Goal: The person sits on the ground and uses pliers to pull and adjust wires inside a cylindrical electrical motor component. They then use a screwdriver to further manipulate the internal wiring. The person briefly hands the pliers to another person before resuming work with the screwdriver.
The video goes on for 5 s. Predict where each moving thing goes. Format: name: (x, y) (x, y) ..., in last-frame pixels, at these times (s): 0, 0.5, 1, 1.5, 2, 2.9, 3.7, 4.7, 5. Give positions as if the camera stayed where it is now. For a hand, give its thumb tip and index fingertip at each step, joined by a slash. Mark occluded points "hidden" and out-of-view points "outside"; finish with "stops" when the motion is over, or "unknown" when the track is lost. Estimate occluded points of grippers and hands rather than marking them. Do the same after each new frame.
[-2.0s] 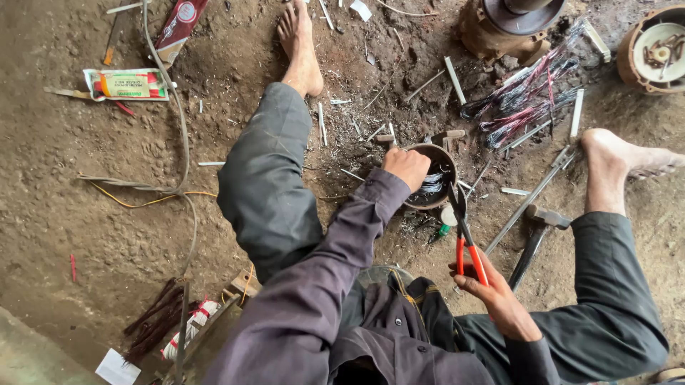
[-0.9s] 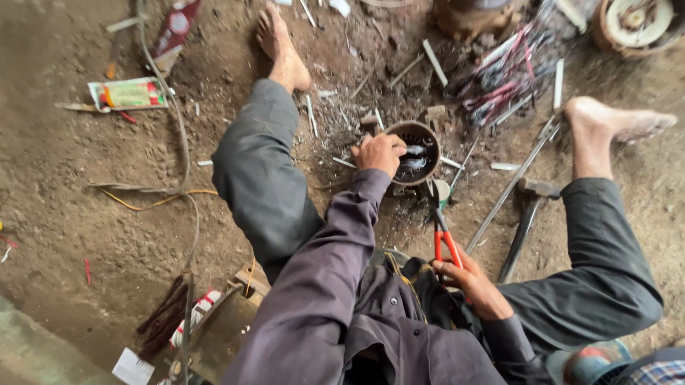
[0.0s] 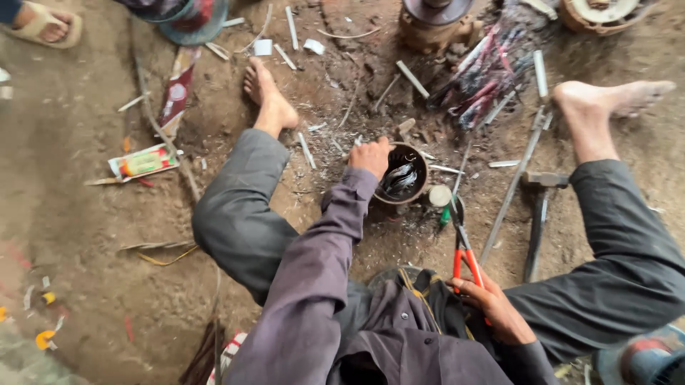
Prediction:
orange-handled pliers: (462, 245) (466, 252) (443, 256) (415, 250) (400, 246) (411, 249) (415, 244) (415, 242) (407, 242)
cylindrical motor housing with windings: (398, 173) (366, 179) (369, 176) (369, 182) (372, 187) (369, 189) (373, 189) (368, 187) (366, 185)
left hand: (387, 146)/(379, 148) (374, 201)/(386, 201) (359, 199)/(368, 194) (359, 199)/(366, 197) (363, 204)/(369, 203) (365, 224)/(359, 217) (362, 187)/(351, 182) (355, 206)/(360, 190) (361, 203)/(357, 191)
right hand: (462, 281)/(464, 257) (468, 288)/(465, 263) (442, 296)/(442, 267) (420, 289)/(421, 260) (406, 278)/(407, 249) (414, 281)/(419, 251) (419, 278)/(421, 247) (419, 276)/(418, 249) (414, 279)/(413, 250)

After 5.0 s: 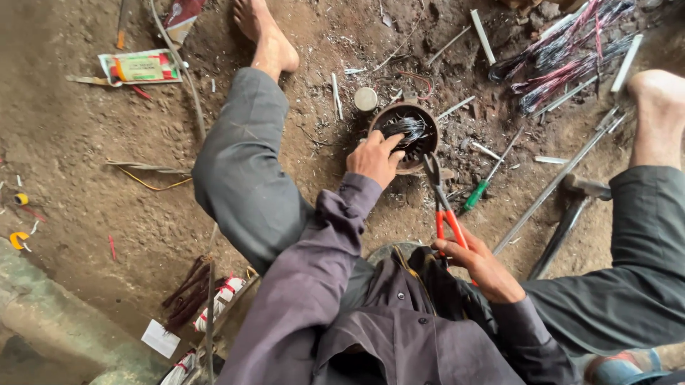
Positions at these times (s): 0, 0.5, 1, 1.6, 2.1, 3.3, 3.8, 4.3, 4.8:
orange-handled pliers: (443, 206) (426, 196) (420, 189) (413, 188) (411, 194) (409, 182) (409, 186) (431, 205) (456, 203)
left hand: (401, 154)/(400, 140) (394, 150)/(398, 138) (394, 160)/(398, 141) (398, 180)/(388, 168) (425, 182)/(434, 190) (436, 194)/(429, 201) (425, 192)/(421, 203) (402, 189)/(393, 184) (395, 150)/(385, 148)
right hand: (443, 245)/(444, 216) (417, 224)/(426, 197) (414, 221)/(410, 207) (414, 211)/(409, 215) (413, 230)/(408, 232) (415, 217)/(410, 220) (404, 213)/(414, 217) (432, 246)/(427, 229) (445, 251)/(440, 232)

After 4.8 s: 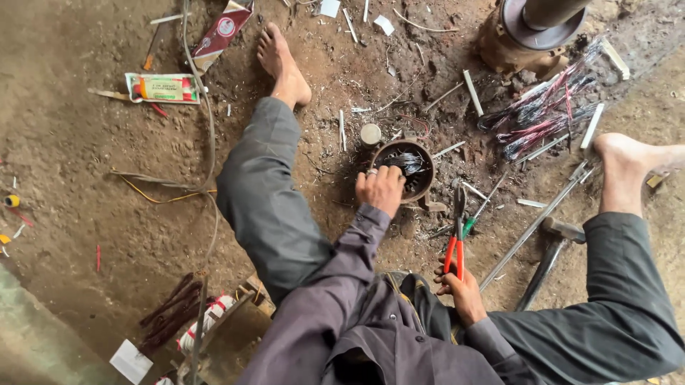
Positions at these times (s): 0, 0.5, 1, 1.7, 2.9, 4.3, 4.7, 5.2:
left hand: (404, 178)/(394, 176) (394, 184)/(378, 179) (433, 178)/(404, 163) (458, 195)/(415, 170) (420, 168)/(427, 169) (396, 183)/(364, 155) (392, 168)/(367, 141) (384, 178)/(381, 171)

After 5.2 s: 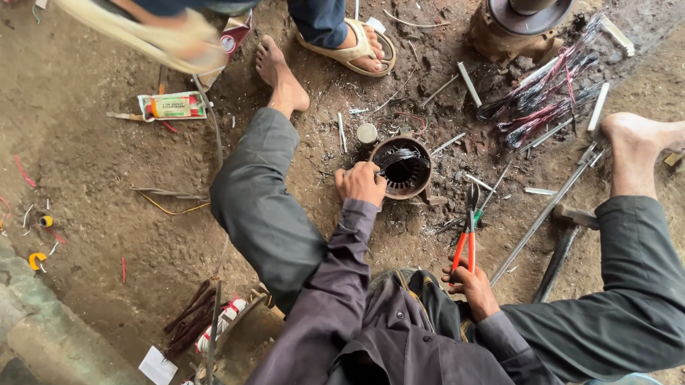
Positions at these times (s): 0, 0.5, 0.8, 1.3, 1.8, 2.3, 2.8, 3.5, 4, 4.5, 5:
orange-handled pliers: (469, 230) (457, 230) (458, 227) (458, 227) (435, 224) (430, 215) (419, 205) (434, 234) (468, 239) stops
left hand: (380, 175)/(377, 168) (381, 168)/(385, 157) (391, 173)/(396, 162) (391, 171)/(396, 159) (397, 182)/(399, 169) (396, 182)/(399, 162) (398, 181)/(397, 160) (401, 171)/(393, 164) (372, 173)/(367, 177) (420, 190)/(401, 165) (451, 174)/(440, 149)
right hand: (456, 271)/(451, 257) (452, 272)/(446, 257) (453, 271)/(447, 258) (452, 270)/(447, 256) (437, 268)/(432, 261) (430, 255)/(430, 259) (422, 236)/(422, 242) (429, 274)/(424, 266) (454, 279)/(444, 268) stops

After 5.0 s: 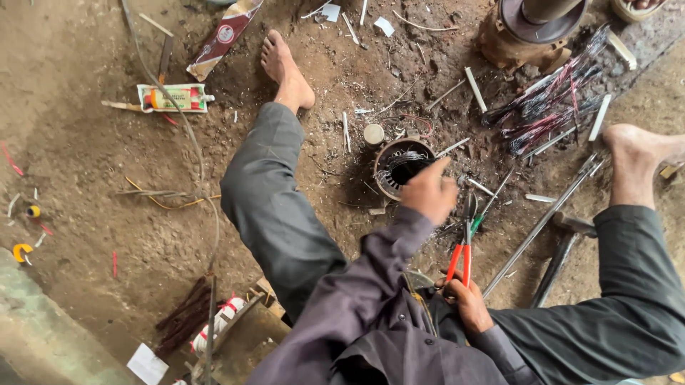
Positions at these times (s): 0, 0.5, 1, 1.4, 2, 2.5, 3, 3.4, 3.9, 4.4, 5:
orange-handled pliers: (466, 242) (463, 240) (430, 226) (428, 211) (421, 223) (459, 237) (453, 238) (450, 249) (449, 237) stops
left hand: (453, 176)/(442, 151) (399, 184)/(399, 162) (400, 193)/(403, 173) (401, 194)/(403, 173) (401, 192)/(398, 165) (384, 169)/(373, 172) (423, 187)/(399, 165) (465, 179)/(422, 156) (454, 188)/(426, 160) (400, 173)/(396, 151) (404, 189)/(404, 172)
right hand: (452, 282)/(443, 271) (451, 281)/(442, 269) (436, 265)/(436, 269) (431, 246)/(435, 250) (418, 267)/(413, 257) (445, 277)/(439, 265) (441, 277)/(435, 265) (440, 277)/(432, 275) (441, 275)/(434, 268) (444, 275)/(437, 264) (441, 274)/(436, 262)

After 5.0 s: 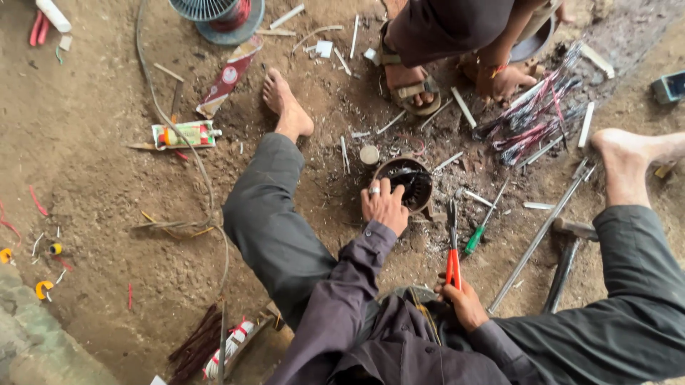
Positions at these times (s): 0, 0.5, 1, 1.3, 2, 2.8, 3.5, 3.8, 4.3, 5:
orange-handled pliers: (453, 247) (451, 246) (449, 244) (450, 245) (435, 244) (425, 233) (420, 222) (424, 231) (465, 250) (453, 249)
left hand: (400, 202)/(399, 186) (394, 193)/(393, 172) (400, 208)/(398, 192) (393, 191)/(392, 173) (393, 194)/(392, 174) (395, 191)/(394, 191) (390, 188)/(391, 188) (399, 193)/(389, 188) (373, 185)/(360, 160) (431, 195)/(403, 171)
right hand: (446, 284)/(440, 273) (445, 286)/(440, 275) (443, 284)/(438, 273) (444, 285)/(439, 273) (434, 286)/(434, 273) (430, 272)/(432, 271) (422, 257)/(425, 256) (428, 273)/(422, 264) (456, 289)/(447, 279) (448, 289)/(439, 280)

